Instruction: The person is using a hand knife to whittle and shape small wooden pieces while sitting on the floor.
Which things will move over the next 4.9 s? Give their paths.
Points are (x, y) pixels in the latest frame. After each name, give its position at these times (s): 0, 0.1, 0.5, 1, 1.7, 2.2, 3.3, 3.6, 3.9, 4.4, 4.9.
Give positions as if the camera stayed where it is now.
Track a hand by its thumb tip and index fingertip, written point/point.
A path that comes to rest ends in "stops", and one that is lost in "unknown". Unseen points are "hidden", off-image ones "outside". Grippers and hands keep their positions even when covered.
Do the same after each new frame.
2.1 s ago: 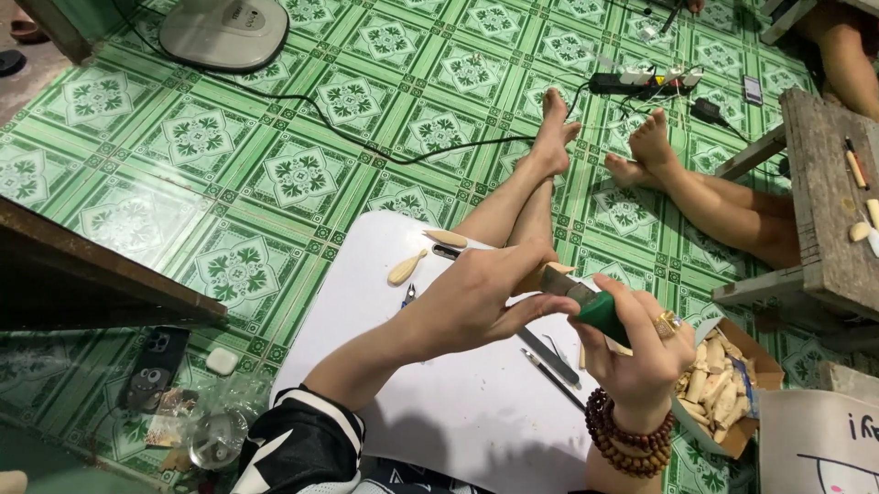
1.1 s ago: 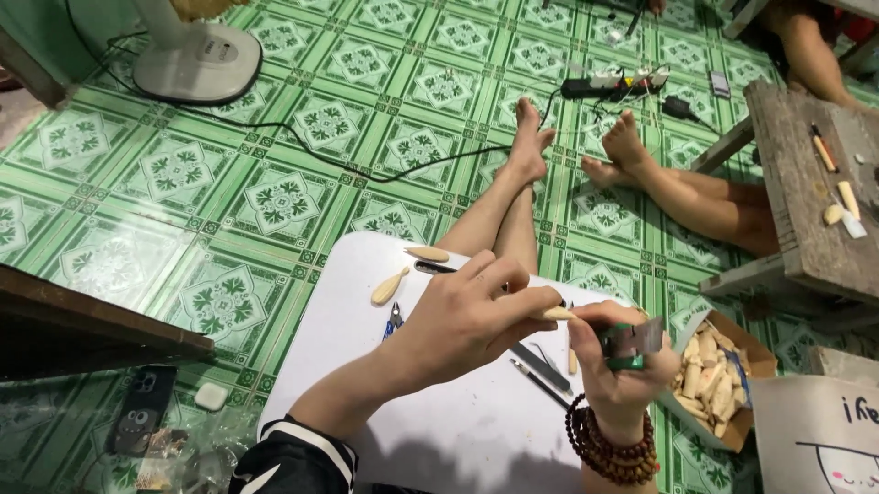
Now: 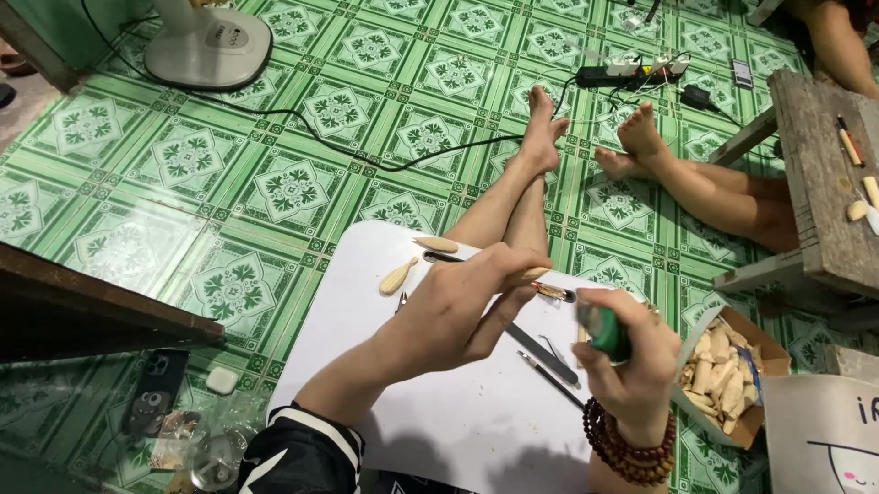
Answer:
green-handled knife: (602, 327) (580, 319) (576, 314) (573, 305) (624, 304) (612, 329) (609, 322) (609, 326) (622, 339) (609, 308) (572, 319)
small tapered wooden piece: (532, 273) (534, 280) (533, 284) (521, 282) (522, 274) (555, 300) (562, 303) (565, 302) (565, 304) (528, 280) (535, 287)
left hand: (524, 290)/(541, 266) (530, 299)/(551, 273) (536, 308)/(541, 280) (529, 302)/(533, 289) (527, 289)/(532, 280) (558, 306)/(555, 292) (566, 311)/(569, 290) (567, 307)/(570, 290) (574, 311)/(573, 301) (536, 291)/(543, 267) (526, 304)/(547, 281)
right hand: (582, 350)/(583, 300) (557, 339)/(572, 290) (551, 322)/(579, 273) (555, 316)/(589, 271) (595, 301)/(640, 273) (571, 307)/(577, 299) (574, 306)/(571, 306) (577, 305)/(577, 303) (600, 310)/(640, 334) (572, 304)/(586, 290) (555, 343)/(574, 285)

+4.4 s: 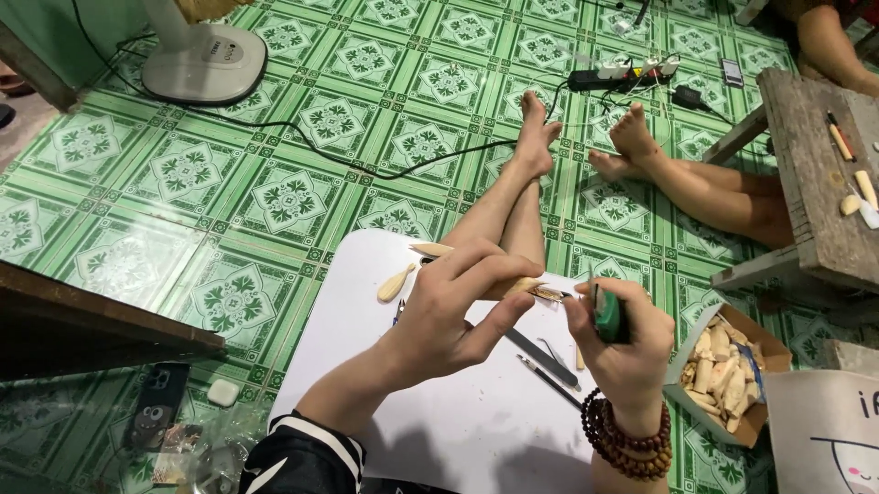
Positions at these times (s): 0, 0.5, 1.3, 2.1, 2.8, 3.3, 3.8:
green-handled knife: (604, 310) (568, 322) (586, 316) (583, 322) (612, 306) (622, 287) (643, 295)
small tapered wooden piece: (522, 285) (529, 292) (526, 293) (519, 288) (523, 297) (538, 275) (520, 276)
left hand: (530, 296)/(536, 272) (521, 308)/(541, 286) (541, 305)/(536, 279) (515, 291)/(541, 285) (534, 313)/(544, 283) (522, 283)/(528, 269) (509, 295)/(524, 266)
right hand: (568, 307)/(582, 293) (552, 347)/(569, 288) (570, 329)/(610, 292) (569, 344)/(584, 295) (598, 320)/(631, 287) (619, 310)/(612, 271) (625, 300)/(626, 262)

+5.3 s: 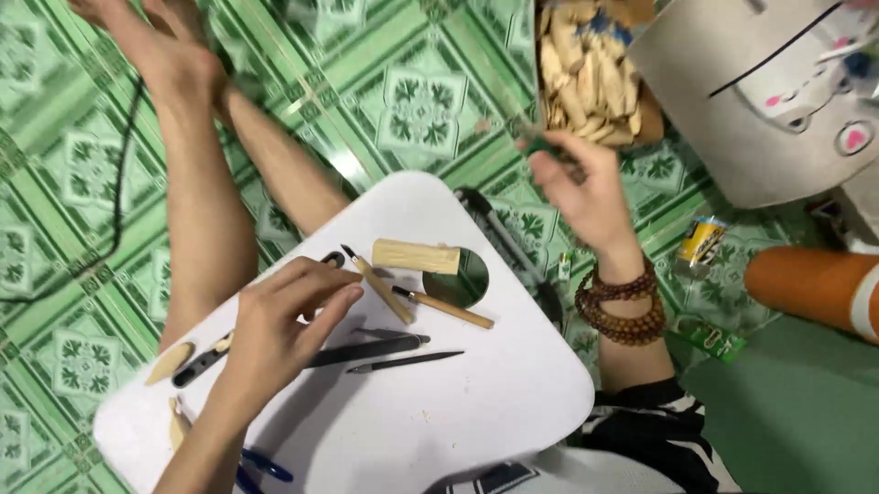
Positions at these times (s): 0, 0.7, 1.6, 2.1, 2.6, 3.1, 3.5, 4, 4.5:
green-handled knife: (541, 144) (519, 201) (522, 207) (566, 210) (524, 234) (519, 238) (520, 235) (543, 184) outside
small tapered wooden piece: (338, 285) (361, 272) (360, 295) (324, 374) (314, 338) (317, 317) (318, 316) hidden hidden
left hand: (361, 290)/(365, 283) (371, 277)/(380, 264) (367, 301)/(377, 290) (330, 388)/(344, 370) (330, 335)/(336, 341) (337, 315)/(335, 320) (331, 310)/(336, 317) (232, 385)/(244, 389) outside
right hand: (528, 154)/(523, 144) (511, 206)/(500, 205) (513, 202)/(504, 209) (557, 208)/(543, 206) (517, 241)/(527, 226) (504, 246)/(512, 230) (509, 241)/(512, 232) (527, 199)/(542, 160) outside

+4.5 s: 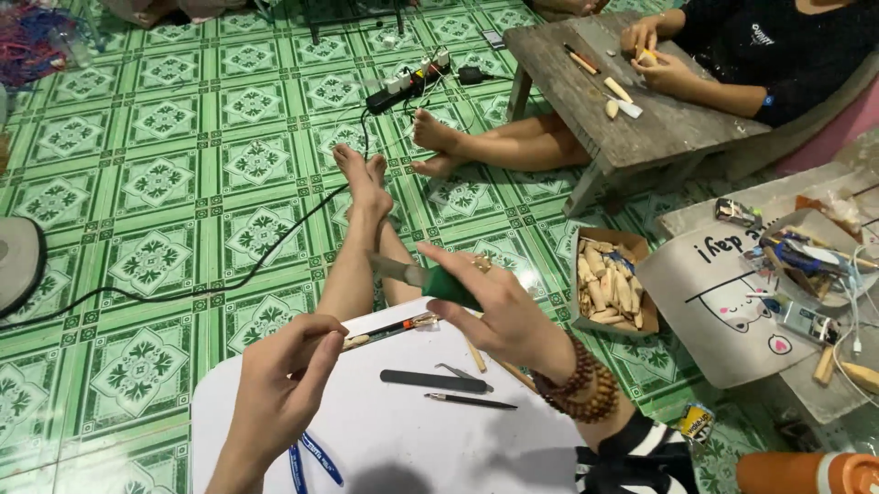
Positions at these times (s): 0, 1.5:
green-handled knife: (438, 281) (370, 342)
left hand: (336, 336)/(340, 345) (339, 367)/(332, 326)
right hand: (430, 306)/(419, 248) (361, 366)/(351, 311)

